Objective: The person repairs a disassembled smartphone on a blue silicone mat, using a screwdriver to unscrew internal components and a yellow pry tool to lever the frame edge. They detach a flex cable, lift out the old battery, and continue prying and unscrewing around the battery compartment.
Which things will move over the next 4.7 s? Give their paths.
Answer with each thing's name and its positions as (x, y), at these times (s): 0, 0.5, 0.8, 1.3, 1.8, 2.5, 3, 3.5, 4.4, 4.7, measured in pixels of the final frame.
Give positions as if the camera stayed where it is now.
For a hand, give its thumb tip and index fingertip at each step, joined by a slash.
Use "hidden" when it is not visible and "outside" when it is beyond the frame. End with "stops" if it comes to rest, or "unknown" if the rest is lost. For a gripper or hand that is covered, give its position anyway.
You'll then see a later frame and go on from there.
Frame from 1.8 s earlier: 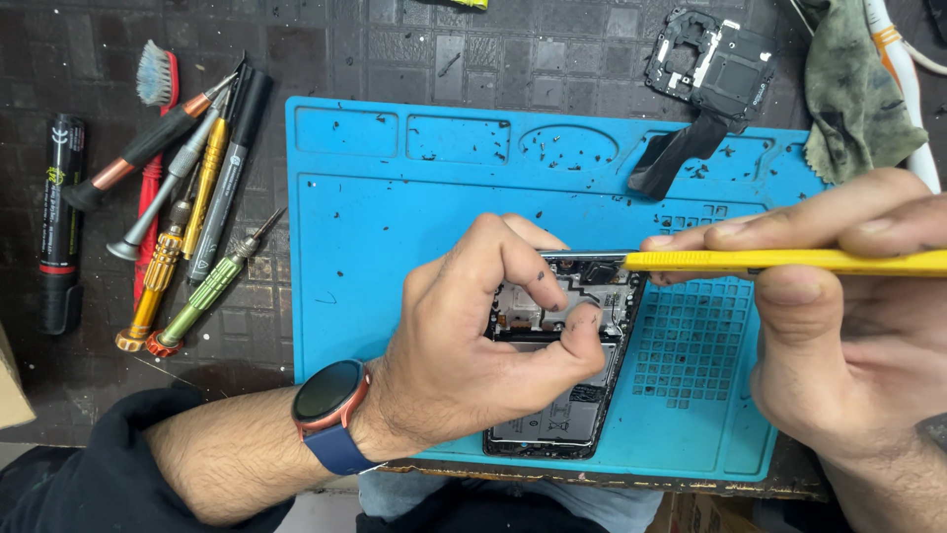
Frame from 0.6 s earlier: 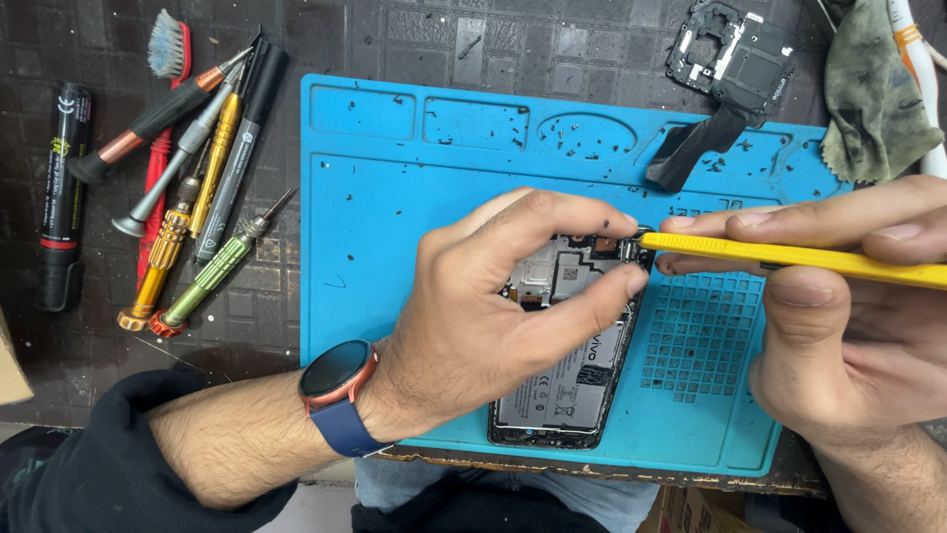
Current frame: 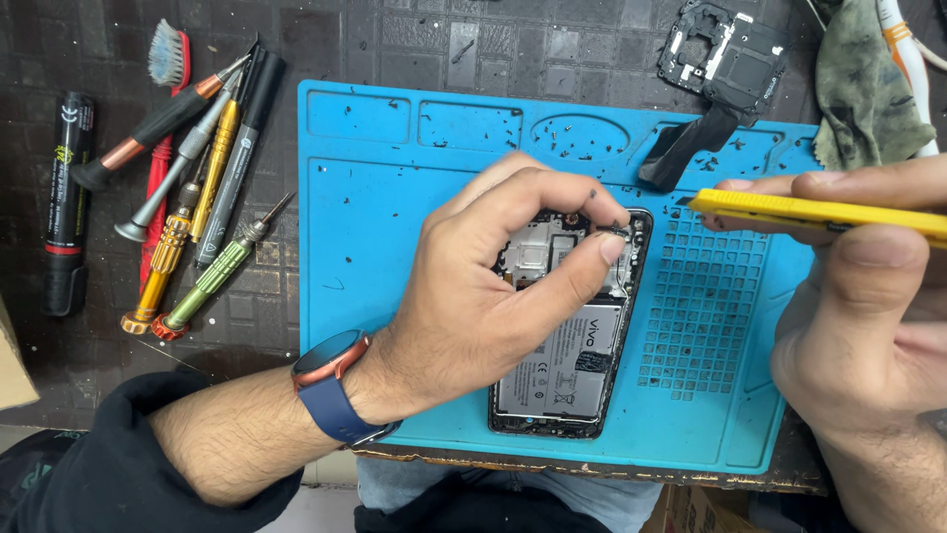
yellow pry tool: (821, 213) (839, 283) (787, 325) (766, 321) (741, 377) (736, 357) (811, 215) (738, 144) stops
small camera module with flex cable: (616, 231) (616, 234) (633, 295) (645, 285) (639, 286) (625, 301) (628, 296) (625, 288) (631, 293) (638, 288)
left hand: (608, 256)/(602, 235) (607, 261)/(605, 234) (617, 308)/(626, 281) (623, 306)/(631, 255) (624, 319)/(626, 281) (611, 322)/(612, 292) (609, 318)/(623, 303) (612, 316)/(608, 294) (612, 310)/(614, 287) (613, 296)/(610, 281)
right hand: (883, 242)/(816, 209) (859, 234)/(827, 209) (655, 301)/(703, 266) (648, 279)/(689, 264) (638, 291)/(694, 272) (635, 306)/(645, 277) (734, 221)/(761, 179) (637, 280)/(666, 240) (623, 294)/(659, 264) (629, 287)/(652, 259)

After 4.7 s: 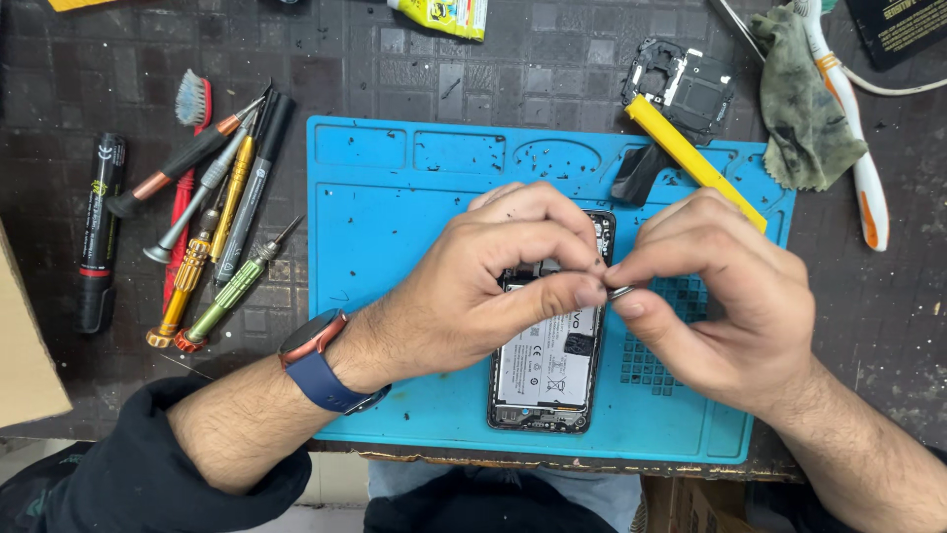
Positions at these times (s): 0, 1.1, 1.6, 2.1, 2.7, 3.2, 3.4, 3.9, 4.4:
small camera module with flex cable: (618, 292) (615, 277) (605, 272) (613, 278) (653, 246) (647, 241) (646, 238) (616, 250) (586, 243)
left hand: (595, 300)/(593, 287) (585, 287)/(573, 266) (583, 287)/(570, 261) (571, 268)/(550, 247) (499, 208)/(502, 217) (435, 134)/(422, 146) (436, 137)/(424, 131) (584, 271)/(588, 237) (566, 259)/(565, 232)
right hand: (611, 292)/(630, 265) (613, 283)/(647, 272) (606, 278)/(641, 271) (605, 283)/(641, 275) (655, 246)/(663, 245) (648, 246)/(657, 237) (646, 246)/(655, 236) (615, 266)/(641, 247) (616, 267)/(635, 252)

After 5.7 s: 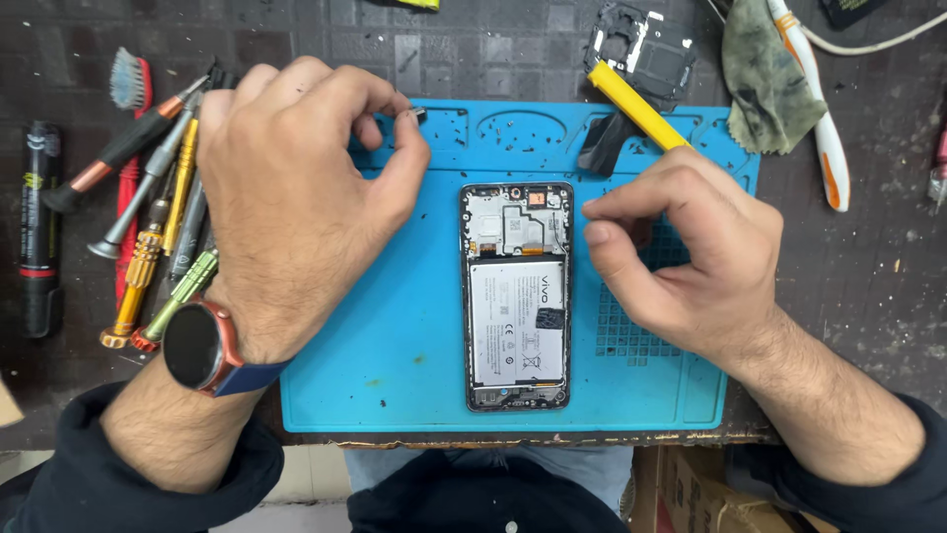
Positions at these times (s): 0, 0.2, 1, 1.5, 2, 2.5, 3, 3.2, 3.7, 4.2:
opened smartphone: (516, 296) (516, 296) (516, 296) (516, 297) (500, 300) (520, 292) (535, 271) stops
yellow pry tool: (651, 123) (651, 123) (651, 123) (651, 123) (656, 136) (673, 93) (709, 110) stops
silver Vivo phone battery: (516, 321) (516, 321) (516, 321) (516, 321) (516, 321) (516, 321) (516, 321) (516, 321) (571, 277) (570, 278)
left hand: (402, 121)/(388, 131) (408, 124)/(395, 136) (497, 220)/(524, 182) (490, 283)/(575, 275) (452, 312)/(536, 265) (460, 335)/(533, 230) (540, 326)/(497, 203) (551, 327)/(498, 209) (562, 329)/(494, 204) (564, 332)/(491, 201)
right hand: (594, 216)/(612, 209) (596, 220)/(613, 212) (596, 231)/(607, 214) (658, 174)/(690, 160) (654, 153)/(678, 120) (667, 166)/(683, 139) (564, 276)/(577, 221) (581, 263)/(584, 223) (602, 231)/(586, 211) (582, 247)/(596, 228)

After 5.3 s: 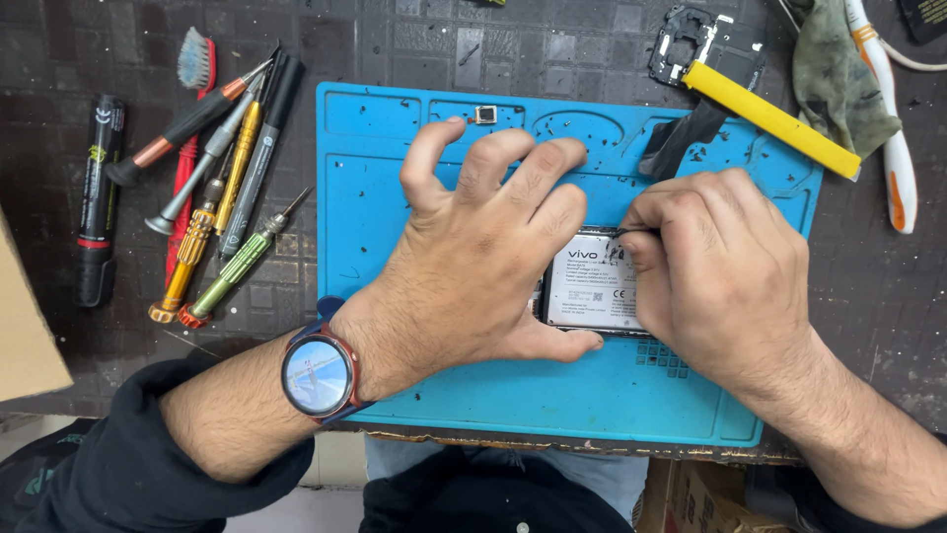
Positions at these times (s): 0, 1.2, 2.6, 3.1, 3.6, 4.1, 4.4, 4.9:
opened smartphone: (577, 278) (596, 278) (594, 270) stops
silver Vivo phone battery: (611, 283) (632, 333) (635, 340) (616, 340) (710, 268) (719, 231) (700, 242) (686, 265)
left hand: (597, 340)/(551, 222) (599, 333)/(556, 219) (579, 315)/(568, 339) (528, 329)/(611, 220) (568, 334)/(614, 195) (567, 335)/(611, 193) (573, 341)/(588, 208) (590, 402)/(593, 194)
right hand: (636, 234)/(651, 223) (630, 332)/(657, 330) (628, 349)/(683, 338) (605, 354)/(679, 352) (701, 264)/(771, 277) (728, 252)/(785, 239) (729, 253)/(786, 230) (722, 292)/(727, 301)

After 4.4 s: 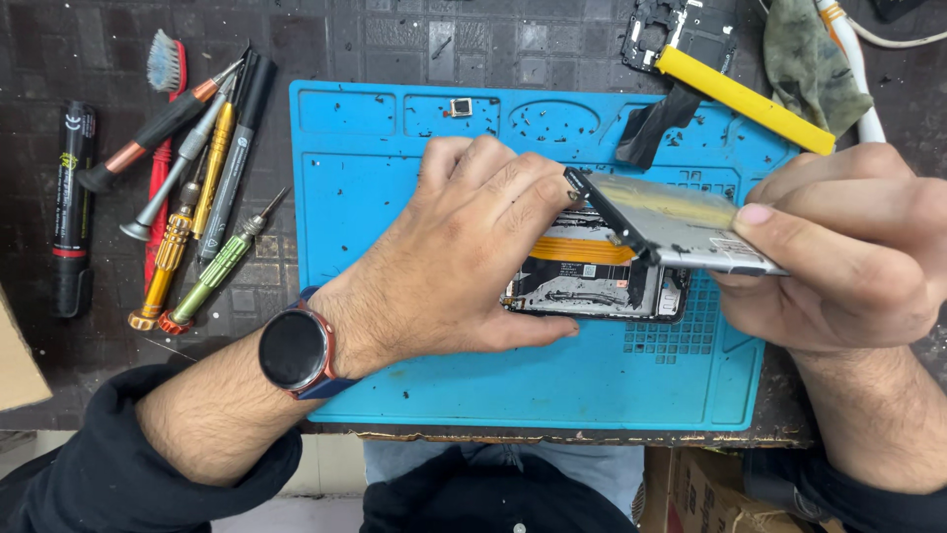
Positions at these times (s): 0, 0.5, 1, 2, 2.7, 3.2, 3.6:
silver Vivo phone battery: (681, 225) (667, 249) (642, 259) (754, 45) hidden hidden hidden
left hand: (563, 334)/(570, 198) (580, 392)/(573, 183) (563, 322)/(533, 223) (544, 235)/(544, 210) (565, 269)/(565, 215) (431, 258)/(477, 124) (520, 275)/(525, 178)
right hand: (713, 238)/(767, 212) (708, 276)/(711, 284) (668, 290)/(671, 313) (865, 63)/(837, 77) (851, 62)/outside (895, 75)/outside (890, 82)/outside

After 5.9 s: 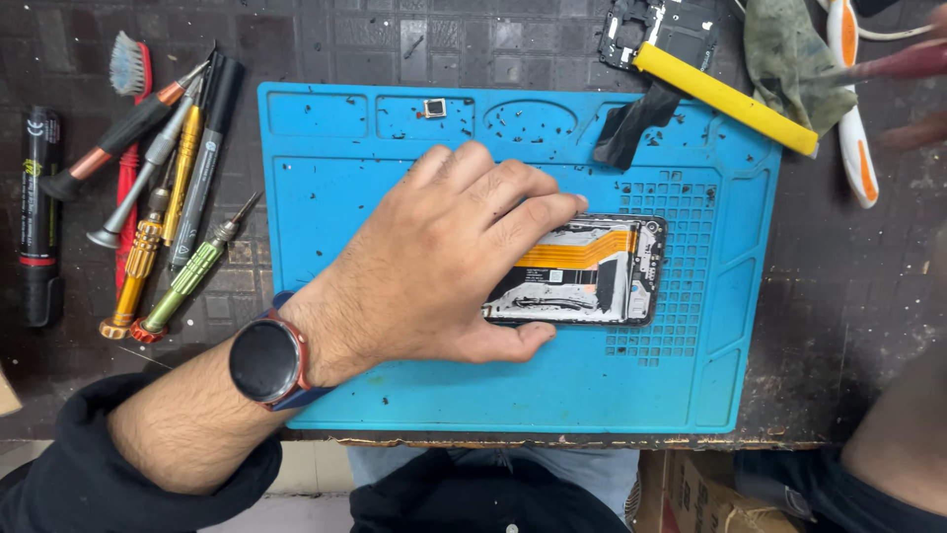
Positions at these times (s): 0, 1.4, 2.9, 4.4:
red metal screwdriver: hidden (757, 197) (720, 231) (702, 225)

